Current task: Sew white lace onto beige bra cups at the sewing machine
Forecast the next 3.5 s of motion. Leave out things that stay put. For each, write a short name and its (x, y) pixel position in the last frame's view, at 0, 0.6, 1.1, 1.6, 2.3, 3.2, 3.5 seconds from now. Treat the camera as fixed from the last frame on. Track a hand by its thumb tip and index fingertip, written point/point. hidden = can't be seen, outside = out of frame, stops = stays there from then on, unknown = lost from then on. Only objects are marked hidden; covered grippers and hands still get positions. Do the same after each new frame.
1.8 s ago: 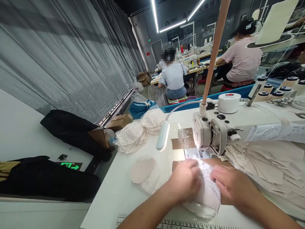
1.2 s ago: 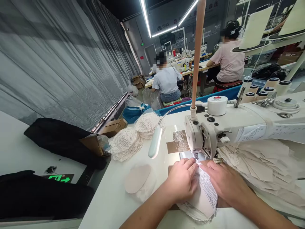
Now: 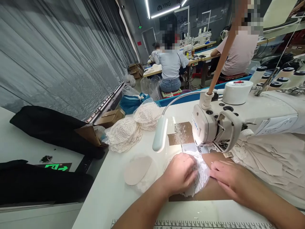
beige bra cup with white lace: (190, 174) (188, 172) (188, 172) (187, 172) (187, 171) (185, 162) (185, 162)
left hand: (196, 172)/(198, 170) (202, 182)/(209, 173) (200, 184)/(208, 174) (200, 184)/(207, 173) (200, 180)/(204, 165) (193, 169)/(201, 155) (192, 168)/(201, 156)
right hand: (218, 176)/(214, 182) (222, 182)/(215, 185) (223, 182)/(216, 186) unknown

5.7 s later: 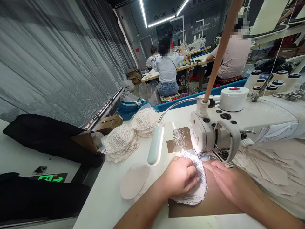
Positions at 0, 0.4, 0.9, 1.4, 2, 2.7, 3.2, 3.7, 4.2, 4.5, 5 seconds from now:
beige bra cup with white lace: (190, 178) (190, 178) (189, 173) (187, 166) (185, 162) (184, 161) (186, 162) stops
left hand: (200, 179)/(195, 176) (200, 179)/(201, 166) (198, 174)/(201, 165) (198, 175)/(202, 167) (196, 169)/(198, 159) (199, 180)/(202, 171) (201, 180)/(202, 167) (199, 178)/(195, 176) (194, 172)/(192, 176) (197, 174)/(196, 175) (200, 181)/(203, 178)
right hand: (219, 174)/(203, 166) (216, 174)/(202, 170) (216, 172)/(201, 164) (215, 174)/(201, 168) (217, 173)/(200, 162) (215, 175)/(201, 170) (217, 174)/(202, 166) (217, 178)/(204, 176) (215, 179)/(202, 176) (216, 179)/(203, 176) (217, 178)/(210, 182)

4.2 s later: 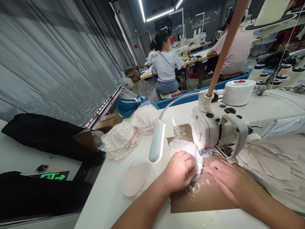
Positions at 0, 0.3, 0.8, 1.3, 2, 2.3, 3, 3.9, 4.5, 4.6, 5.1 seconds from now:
beige bra cup with white lace: (187, 158) (187, 158) (188, 159) (187, 158) (186, 154) (184, 151) (177, 143) (169, 143) stops
beige bra cup with white lace: (136, 179) (136, 179) (136, 179) (136, 179) (136, 179) (136, 179) (136, 179) (138, 196) (202, 192) (201, 187) (209, 187)
left hand: (196, 168)/(193, 173) (198, 170)/(198, 172) (202, 177)/(204, 174) (204, 176)/(204, 173) (204, 170)/(202, 158) (201, 165)/(199, 153) (193, 157)/(188, 145) (133, 185)/(135, 181) (194, 181)/(198, 160) (189, 172)/(191, 158) (194, 163)/(200, 162)
right hand: (217, 175)/(203, 172) (217, 175)/(204, 172) (218, 174)/(211, 178) (219, 173)/(205, 169) (219, 168)/(205, 165) (221, 169)/(203, 161) (215, 168)/(202, 161) (215, 170)/(205, 167) (212, 191)/(220, 198) (211, 188)/(221, 198) (214, 177)/(212, 181)

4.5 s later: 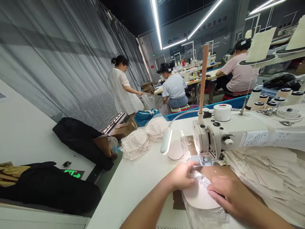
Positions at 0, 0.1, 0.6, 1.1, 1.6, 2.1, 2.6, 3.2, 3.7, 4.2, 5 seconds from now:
beige bra cup with white lace: (201, 193) (201, 190) (207, 189) (203, 189) (194, 184) (193, 182) (192, 179) (192, 176) (191, 175) (192, 173) (190, 166)
left hand: (195, 183)/(199, 166) (191, 175)/(194, 164) (195, 167)/(200, 166) (203, 183)/(204, 167) (195, 176)/(202, 166) (204, 187)/(203, 174) (202, 185)/(202, 174) (201, 178)/(201, 167) (199, 178)/(205, 169) (199, 176)/(206, 167) (198, 171)/(202, 162)
right hand: (210, 191)/(217, 201) (210, 190)/(218, 201) (213, 181)/(212, 187) (211, 177)/(204, 170) (211, 174)/(204, 169) (217, 174)/(206, 171) (216, 176)/(204, 172) (217, 176)/(204, 169) (216, 177)/(204, 172) (217, 173)/(204, 168) (217, 176)/(203, 167)

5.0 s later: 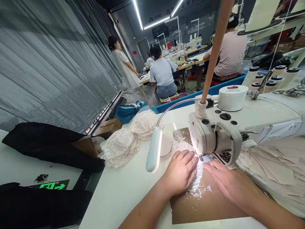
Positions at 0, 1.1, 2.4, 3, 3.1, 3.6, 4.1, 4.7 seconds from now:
left hand: (197, 172)/(200, 160) (195, 179)/(193, 177) (202, 181)/(204, 170) (198, 178)/(202, 168) (197, 179)/(202, 171) (195, 185)/(203, 181) (197, 187)/(205, 184) (197, 188)/(205, 183)
right hand: (218, 174)/(201, 164) (220, 181)/(205, 178) (220, 179)/(203, 173) (224, 180)/(204, 172) (226, 185)/(206, 181) (229, 194)/(211, 192) (226, 192)/(212, 193) (225, 191)/(208, 188)

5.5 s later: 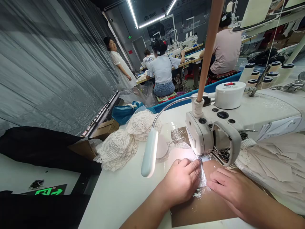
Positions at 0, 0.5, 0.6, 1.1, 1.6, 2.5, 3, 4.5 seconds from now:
beige bra cup with white lace: (186, 167) (186, 167) (186, 167) (186, 167) (186, 165) (179, 152) (185, 168) (189, 179)
left hand: (199, 178)/(202, 171) (195, 179)/(197, 175) (195, 179)/(197, 175) (199, 177)/(202, 173) (200, 179)/(203, 167) (193, 167)/(199, 159) (203, 191)/(193, 171) (202, 208)/(199, 192)
right hand: (229, 195)/(214, 195) (228, 194)/(214, 195) (228, 194)/(214, 195) (225, 188)/(214, 192) (225, 184)/(211, 183) (225, 174)/(202, 164) (220, 176)/(202, 166) (215, 200)/(207, 198)

